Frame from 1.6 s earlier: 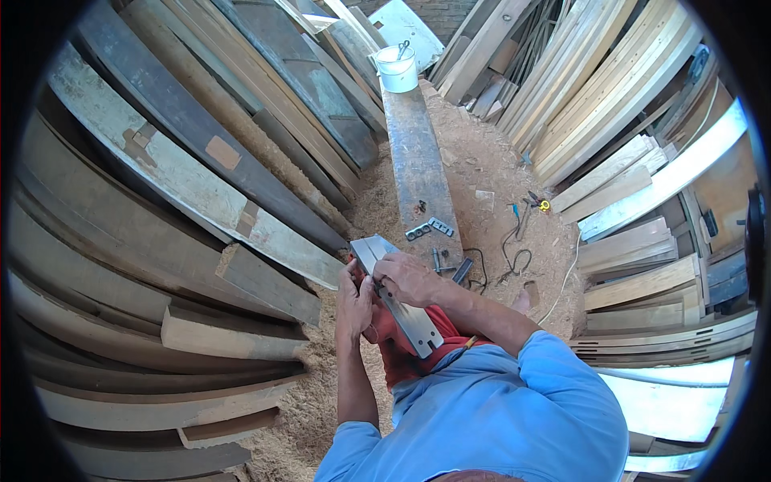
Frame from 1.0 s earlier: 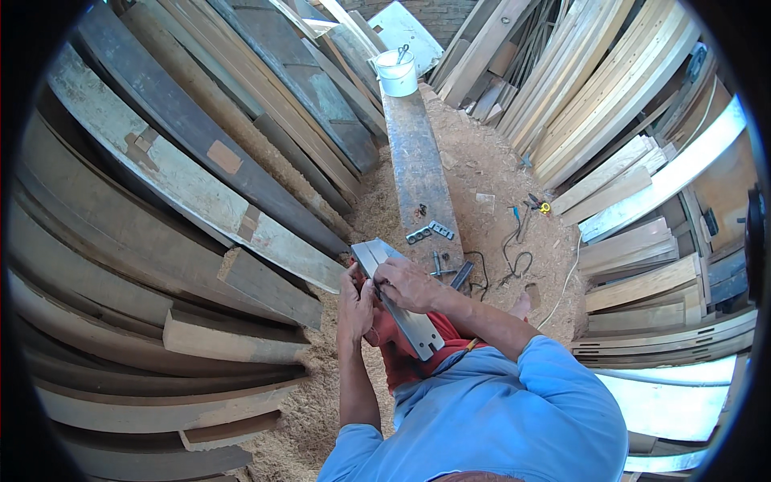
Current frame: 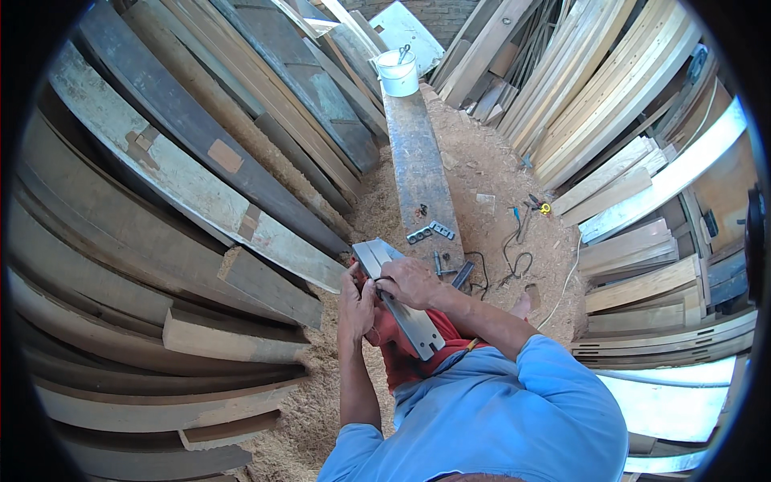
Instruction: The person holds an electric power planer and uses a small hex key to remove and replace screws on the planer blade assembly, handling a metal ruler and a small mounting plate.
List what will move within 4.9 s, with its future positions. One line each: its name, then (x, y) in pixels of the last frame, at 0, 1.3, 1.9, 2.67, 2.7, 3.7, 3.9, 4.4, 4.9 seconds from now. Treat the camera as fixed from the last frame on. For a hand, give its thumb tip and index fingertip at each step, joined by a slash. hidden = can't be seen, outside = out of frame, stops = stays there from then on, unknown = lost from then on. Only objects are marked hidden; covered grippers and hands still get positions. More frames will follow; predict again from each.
left hand: (369, 282)/(357, 265) (361, 276)/(358, 266) (362, 276)/(356, 266) (362, 276)/(356, 265) (362, 277)/(356, 264) (363, 278)/(357, 267) (363, 279)/(357, 268) (367, 291)/(362, 283) (385, 299)/(372, 285)
right hand: (382, 285)/(384, 280) (385, 285)/(388, 277) (388, 284)/(387, 278) (387, 286)/(388, 278) (388, 285)/(388, 278) (452, 256)/(452, 252) (452, 263)/(452, 258) (416, 271)/(414, 267) (399, 287)/(397, 279)

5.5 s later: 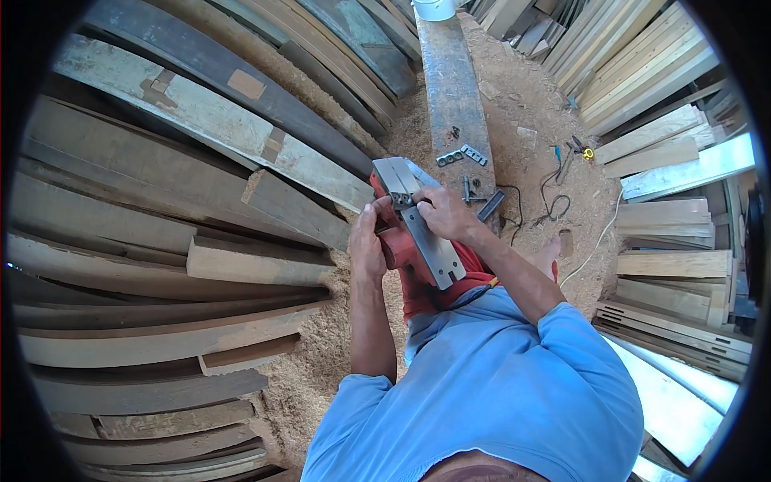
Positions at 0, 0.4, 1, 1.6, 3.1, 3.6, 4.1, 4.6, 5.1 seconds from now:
three-hole blade clamp plate: (402, 201) (371, 210) (370, 218) (376, 220) (383, 219) (387, 221) (392, 221) (388, 223) (383, 227)
left hand: (369, 204)/(389, 200) (356, 215)/(349, 215) (350, 220)/(347, 214) (356, 220)/(354, 214) (363, 218)/(360, 211) (365, 217)/(365, 210) (368, 217)/(367, 209) (367, 218)/(366, 210) (361, 224)/(365, 219)
right hand: (423, 204)/(416, 200) (413, 202)/(409, 197) (410, 202)/(424, 198) (408, 200)/(421, 201) (413, 199)/(426, 197) (407, 201)/(420, 198) (411, 196)/(426, 200) (406, 198)/(425, 206) (398, 206)/(414, 205)

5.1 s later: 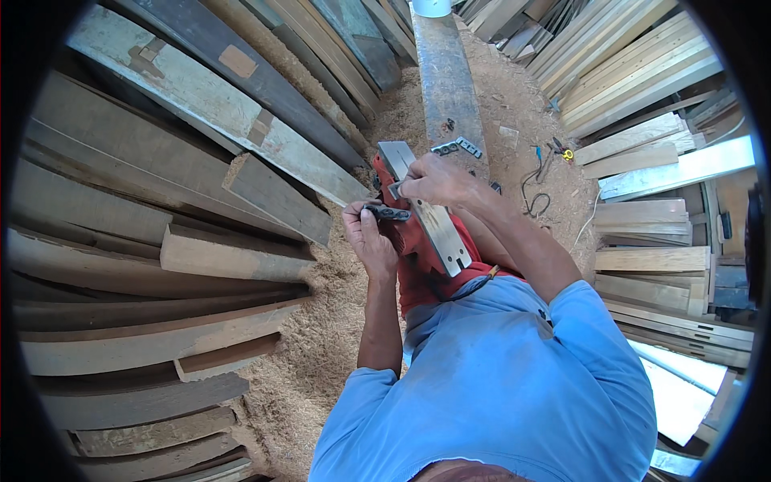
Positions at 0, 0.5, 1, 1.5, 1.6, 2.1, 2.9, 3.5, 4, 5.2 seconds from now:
red electric planer with metal sole: (420, 211) (423, 226) (423, 225) (419, 209) (421, 206) (420, 204) (418, 205) (418, 207) (417, 207) (426, 210)
three-hole blade clamp plate: (387, 212) (387, 217) (379, 217) (381, 214) (383, 212) (386, 213) (371, 213) (373, 213) (373, 211) (409, 186)
slotted metal planer blade: (396, 190) (378, 181) (380, 187) (476, 135) (474, 140) (474, 133) stops
shiny slotted metal planer blade: (470, 147) (470, 147) (470, 147) (470, 147) (470, 147) (470, 147) (475, 148) (476, 149) (490, 139) (421, 171)
left hand: (363, 208)/(367, 203) (363, 211)/(365, 206) (352, 216)/(357, 213) (360, 215)/(359, 210) (364, 214)/(363, 209) (366, 216)/(364, 212) (348, 215)/(350, 211) (351, 213)/(351, 209) (346, 211)/(347, 208) (382, 168)/(398, 183)
right hand: (404, 190)/(418, 191) (384, 195)/(388, 190) (379, 197)/(387, 183) (476, 147)/(478, 150) (477, 156)/(478, 158) (478, 144)/(477, 144) (482, 161)/(492, 161) (486, 156)/(490, 161) (502, 152)/(499, 150) (455, 183)/(455, 161)

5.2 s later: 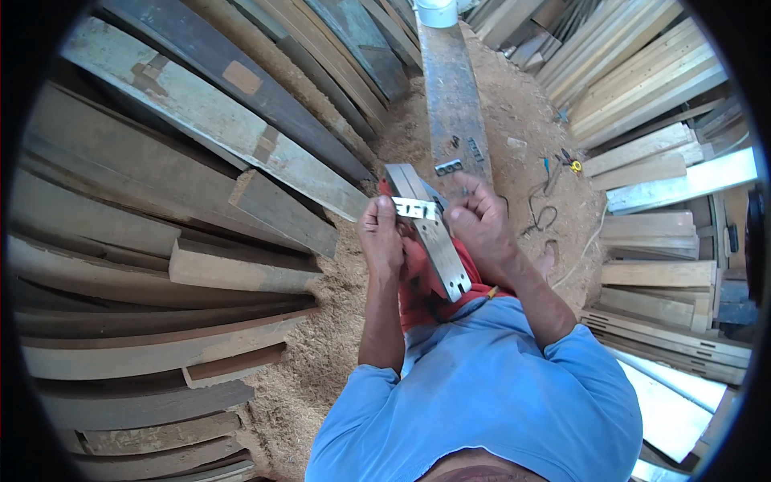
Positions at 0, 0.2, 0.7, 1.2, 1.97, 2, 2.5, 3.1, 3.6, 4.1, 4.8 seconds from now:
three-hole blade clamp plate: (407, 213) (393, 215) (388, 219) (393, 223) (404, 233) (403, 233) (387, 235) (385, 236) (385, 236) (385, 236) (367, 237)
shiny slotted metal planer blade: (414, 208) (400, 203) (390, 195) (404, 201) (418, 212) (420, 214) (472, 216) (485, 256) (485, 227) (491, 232) (501, 239)
left hand: (381, 196)/(396, 211) (366, 200)/(384, 210) (371, 201)/(388, 200) (372, 205)/(389, 210) (390, 209)/(404, 207) (393, 211)/(406, 208) (366, 209)/(373, 196) (365, 209)/(371, 196) (365, 208)/(372, 195) (367, 208)/(372, 196) (334, 205)/(346, 191)
right hand: (454, 210)/(454, 186) (476, 237)/(469, 206) (478, 295)/(467, 278) (473, 222)/(475, 217) (446, 190)/(434, 209) (440, 196)/(427, 215) (475, 227)/(470, 227) (487, 259)/(489, 254) (483, 230)/(482, 226) (460, 281)/(459, 274) (496, 244)/(492, 219)

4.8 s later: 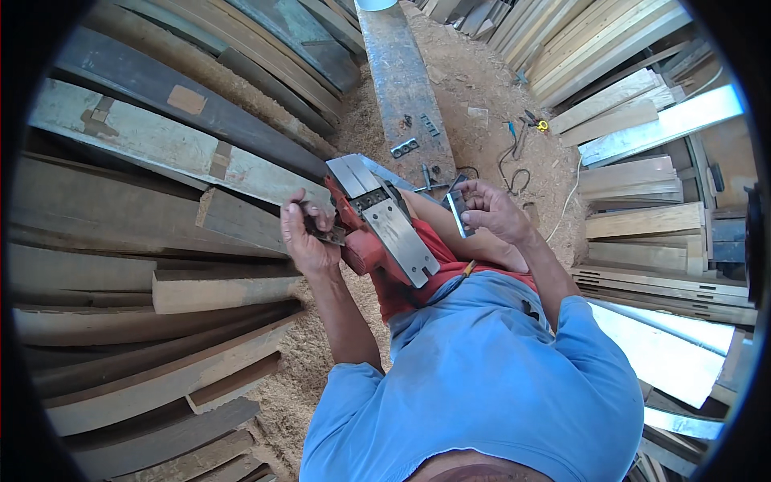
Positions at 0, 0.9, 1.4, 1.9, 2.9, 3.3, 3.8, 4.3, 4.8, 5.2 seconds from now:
three-hole blade clamp plate: (325, 234) hidden hidden hidden (330, 200) (368, 195) (425, 191) (445, 185) (430, 160) (425, 158)
shiny slotted metal planer blade: (460, 213) (404, 183) (399, 187) (380, 198) (439, 178) (396, 244) (424, 219) (446, 197) (429, 173) (438, 179)
left hand: (287, 208)/(297, 192) (357, 209)/(337, 212) (346, 210)/(336, 218) (334, 207)/(334, 215) (326, 194)/(328, 177) (358, 181)/(368, 166) (330, 196)/(321, 178) (350, 201)/(331, 201) (351, 207)/(338, 208) (350, 209)/(342, 207)
right hand: (462, 218)/(455, 193) (417, 179)/(414, 176) (420, 173)/(414, 175) (402, 184)/(400, 186) (452, 162)/(437, 166) (405, 211)/(381, 212) (431, 192)/(426, 199) (446, 179)/(450, 189) (433, 158)/(435, 166) (434, 157)/(435, 164)

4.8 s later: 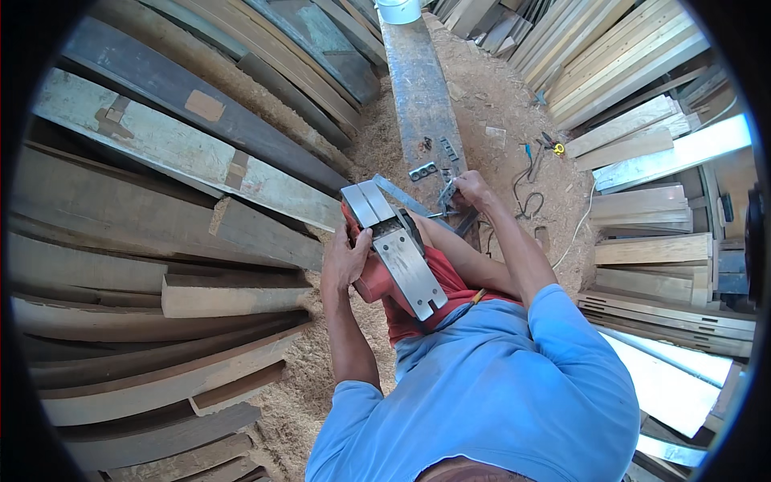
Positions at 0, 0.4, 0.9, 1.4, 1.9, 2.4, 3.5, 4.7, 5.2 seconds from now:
red electric planer with metal sole: (390, 249) (391, 251) (373, 268) (384, 259) stops
shiny slotted metal planer blade: (446, 196) (455, 202) (442, 215) (400, 225) (391, 230) (379, 234) stops
left hand: (368, 230)/(355, 228) (367, 232)/(359, 229) (349, 254)/(348, 236) (354, 239)/(356, 229) (331, 228)/(361, 229) (337, 226)/(362, 226) (359, 237)/(356, 230) stops
right hand: (451, 181)/(452, 189) (453, 180)/(452, 187) (462, 199)/(457, 203) (421, 212)/(422, 211) (408, 216)/(409, 217) (397, 226)/(400, 228) (398, 238)/(388, 232) (457, 181)/(461, 181) (460, 185)/(444, 180)

